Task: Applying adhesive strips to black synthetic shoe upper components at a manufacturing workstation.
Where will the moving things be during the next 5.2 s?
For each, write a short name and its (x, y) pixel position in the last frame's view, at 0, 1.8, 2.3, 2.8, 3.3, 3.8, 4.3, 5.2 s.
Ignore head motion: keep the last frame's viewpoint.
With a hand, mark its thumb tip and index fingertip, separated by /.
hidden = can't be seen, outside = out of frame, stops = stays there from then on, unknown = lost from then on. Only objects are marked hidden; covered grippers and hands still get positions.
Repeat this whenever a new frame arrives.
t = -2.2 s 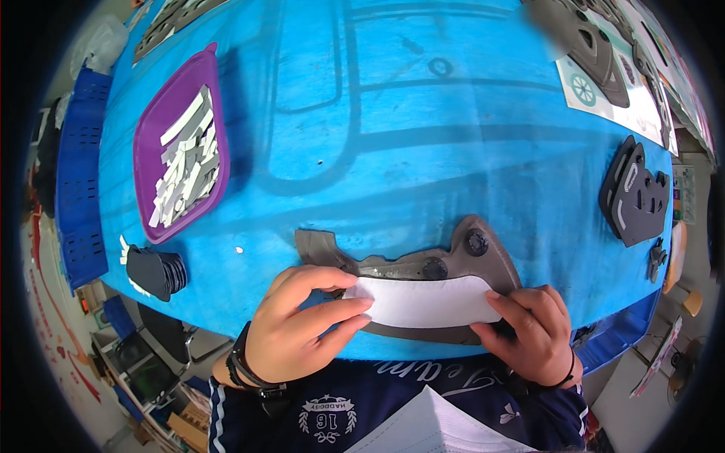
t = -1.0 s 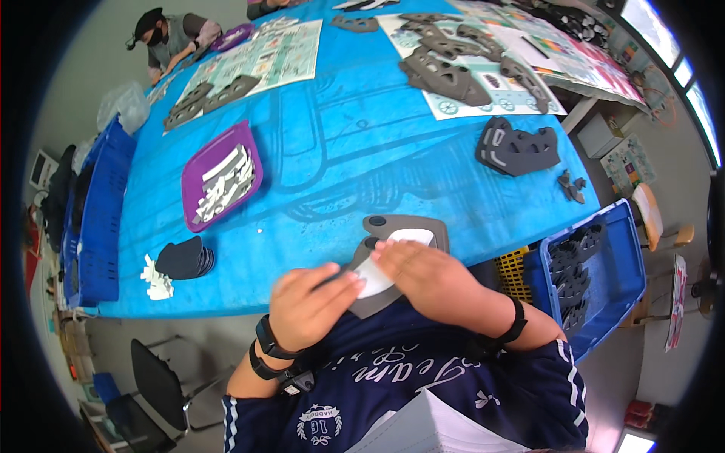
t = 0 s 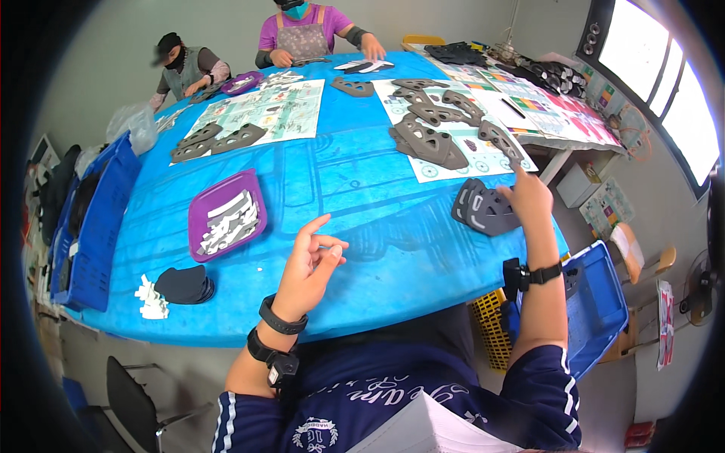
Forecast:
black shoe upper panel: (431, 145) (369, 256) (386, 243) (423, 220) (316, 297) (416, 207) (345, 269) (335, 313)
left hand: (337, 249)/(327, 216) (309, 275)/(290, 213) (218, 239)/(215, 231) (332, 288)/(342, 277) (352, 327)/(347, 299) (358, 315)/(358, 300) (364, 318)/(358, 296) (347, 310)/(343, 300)
right hand: (499, 191)/(523, 168) (432, 272)/(440, 259) (438, 256)/(442, 249) (457, 251)/(467, 240) (402, 289)/(411, 267) (441, 252)/(471, 235) (412, 290)/(433, 262) (395, 311)/(394, 296)

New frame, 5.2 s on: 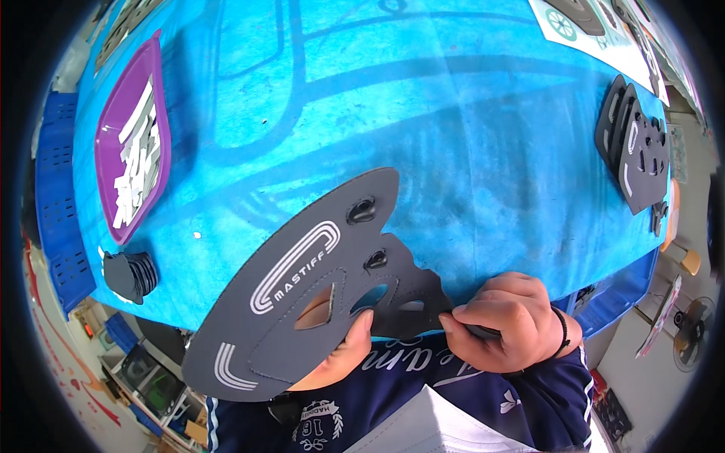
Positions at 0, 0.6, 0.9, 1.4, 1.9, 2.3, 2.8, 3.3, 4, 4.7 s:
black shoe upper panel: (346, 289) (369, 286) (309, 322) (499, 181) (492, 166) (496, 172) (509, 174) (443, 334) (390, 298) (382, 287)
short grey-white strip: (412, 306) (409, 302) (472, 297) (584, 277) (574, 253) (576, 258) (593, 268) (543, 281) (464, 294) (448, 282)
long grey-white strip: (136, 112) (136, 112) (136, 112) (136, 112) (154, 90) (121, 95) (372, 320) (378, 343) (391, 317) (401, 298)
left hand: (366, 315)/(359, 299) (360, 305)/(354, 304) (370, 356)/(358, 328) (129, 150)/(132, 131) (140, 105)/(138, 104) (122, 116)/(120, 109) (342, 314)/(333, 309) (321, 383)/(279, 283) (324, 337)/(283, 339) (305, 324)/(273, 336)
right hand: (451, 314)/(459, 306) (446, 306)/(448, 300) (429, 359)/(440, 328) (561, 240)/(561, 229) (543, 222)/(544, 211) (548, 225)/(549, 215) (562, 234)/(560, 216) (517, 341)/(525, 324) (484, 288)/(485, 267) (475, 284)/(479, 267)

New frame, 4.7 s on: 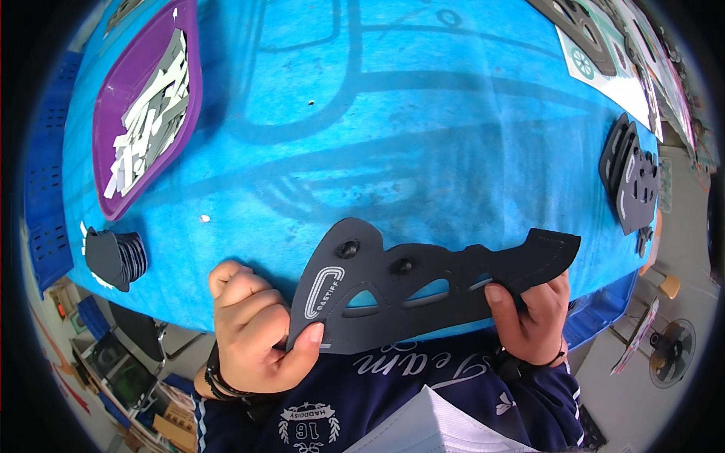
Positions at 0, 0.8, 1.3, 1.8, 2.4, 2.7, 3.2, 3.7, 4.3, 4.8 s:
black shoe upper panel: (408, 288) (425, 309) (443, 320) (414, 237) (379, 263) stops
short grey-white strip: (480, 283) (538, 337) (556, 389) (351, 314) (324, 334) hidden hidden hidden hidden hidden
long grey-white strip: (421, 300) (446, 321) (452, 349) (454, 265) (406, 302) (406, 302) hidden hidden hidden hidden
white and black oblong fabric patch: (105, 258) (105, 258) (105, 258) (118, 236) (214, 419) (394, 358) (386, 299) (383, 295) (382, 283) (374, 268)
left hand: (316, 324)/(281, 337) (325, 335)/(291, 336) (336, 353)/(291, 287) (139, 271)/(117, 218) (241, 452)/(149, 452) (346, 378)/(317, 356) (325, 334)/(317, 313) (320, 328)/(314, 308) (339, 317)/(350, 292) (297, 296)/(320, 274)
right hand: (486, 290)/(493, 273) (475, 327)/(499, 301) (530, 303)/(533, 289) (377, 311)/(379, 281) (418, 355)/(518, 273) (452, 357)/(474, 351) (458, 305)/(450, 294) (457, 304)/(452, 291) (414, 323)/(410, 282) (433, 299)/(447, 257)

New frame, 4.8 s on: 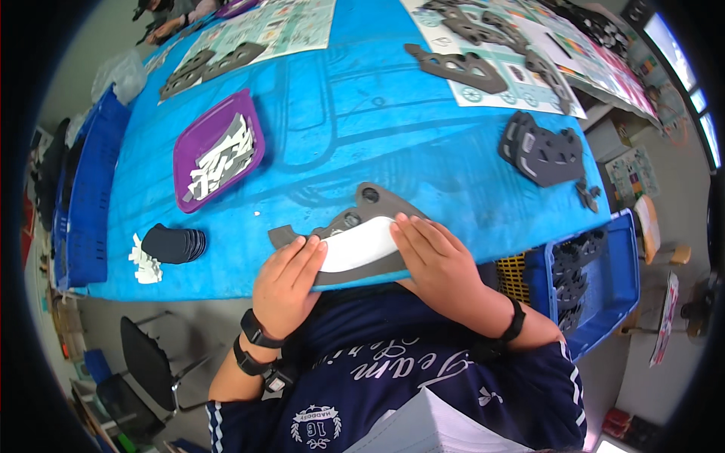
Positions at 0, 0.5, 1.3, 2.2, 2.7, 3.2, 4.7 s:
black shoe upper panel: (353, 224) (534, 200) (550, 149) (556, 152) stops
black shoe upper panel: (461, 68) (461, 68) (463, 71) (395, 108) (419, 188) (411, 209) (387, 229)
left hand: (310, 281)/(325, 248) (449, 259)/(421, 160) (472, 99)/(462, 69) (359, 152)/(360, 131) (246, 157)/(240, 130) (219, 149)/(220, 145) (333, 264)/(326, 263)
right hand: (406, 273)/(400, 227) (548, 216)/(524, 176) (555, 169)/(583, 146) (448, 232)/(478, 176) (483, 210)/(505, 201) (476, 221)/(495, 205) (448, 249)/(447, 213)

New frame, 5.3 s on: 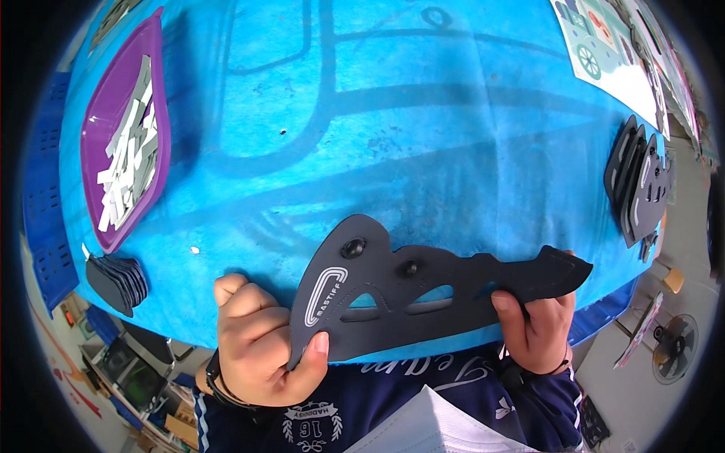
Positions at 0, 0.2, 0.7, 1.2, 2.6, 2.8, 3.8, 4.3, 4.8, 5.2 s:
black shoe upper panel: (402, 294) (402, 296) (406, 292) (412, 311) (465, 232) (494, 261) (305, 344) (317, 334) (344, 304) (306, 359)
long grey-white strip: (419, 307) (418, 308) (423, 305) (432, 319) hidden (504, 261) (321, 348) (335, 341) (330, 350) (326, 358)
short grey-white strip: hidden hidden hidden hidden (95, 102) (252, 200) (350, 285) (390, 315) (387, 304) (412, 322)
left hand: (319, 335)/(307, 340) (317, 335)/(304, 341) (323, 331)/(311, 337) (316, 343)/(305, 335) (77, 162)/(83, 147) (193, 272)/(204, 258) (335, 358)/(339, 340) (340, 348)/(340, 333) (339, 330)/(335, 320) (352, 376)/(342, 337)
right hand: (489, 293)/(500, 279) (487, 294)/(498, 277) (489, 293)/(502, 273) (476, 321)/(497, 297) (543, 263)/(551, 258) (559, 289)/(577, 277) (420, 319)/(437, 311) (426, 312)/(440, 310) (424, 306)/(433, 306) (395, 368)/(395, 345)

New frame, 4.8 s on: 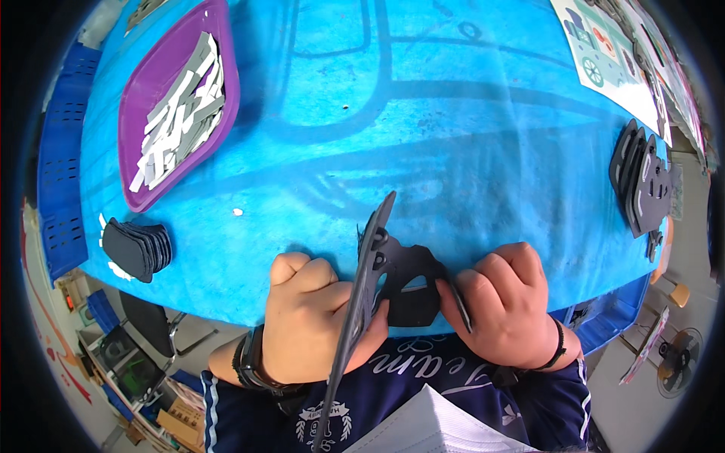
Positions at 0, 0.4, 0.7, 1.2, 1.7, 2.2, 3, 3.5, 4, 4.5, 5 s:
black shoe upper panel: (379, 277) (342, 328) (355, 311) (565, 262) (455, 299) (410, 246) (410, 246) (410, 246) (410, 246) (410, 246) (430, 261)
long grey-white strip: (364, 322) (360, 328) (373, 325) (571, 269) (469, 313) (423, 267) hidden hidden hidden hidden hidden
short grey-white strip: (415, 288) (441, 302) (446, 292) (432, 282) (417, 272) (346, 267) hidden hidden hidden hidden hidden
white and black oblong fabric patch: (127, 249) (127, 249) (127, 249) (127, 249) (143, 238) (107, 261) (414, 311) (409, 279) (410, 281) (405, 267) (409, 301)
left hand: (370, 308)/(367, 296) (386, 346)/(380, 304) (380, 355)/(395, 332) (197, 344)/(173, 307) (156, 260)/(142, 221) (131, 286)/(101, 244) (357, 332)/(348, 304) (345, 309)/(346, 282) (346, 310)/(351, 286) (360, 305)/(385, 271) (342, 308)/(362, 301)
right hand: (453, 285)/(463, 281) (429, 338)/(429, 313) (439, 344)/(443, 284) (601, 290)/(613, 291) (434, 333)/(462, 279) (437, 297)/(481, 210) (477, 316)/(484, 303) (473, 296)/(477, 275) (476, 295)/(478, 276) (433, 307)/(426, 269) (438, 305)/(445, 265)

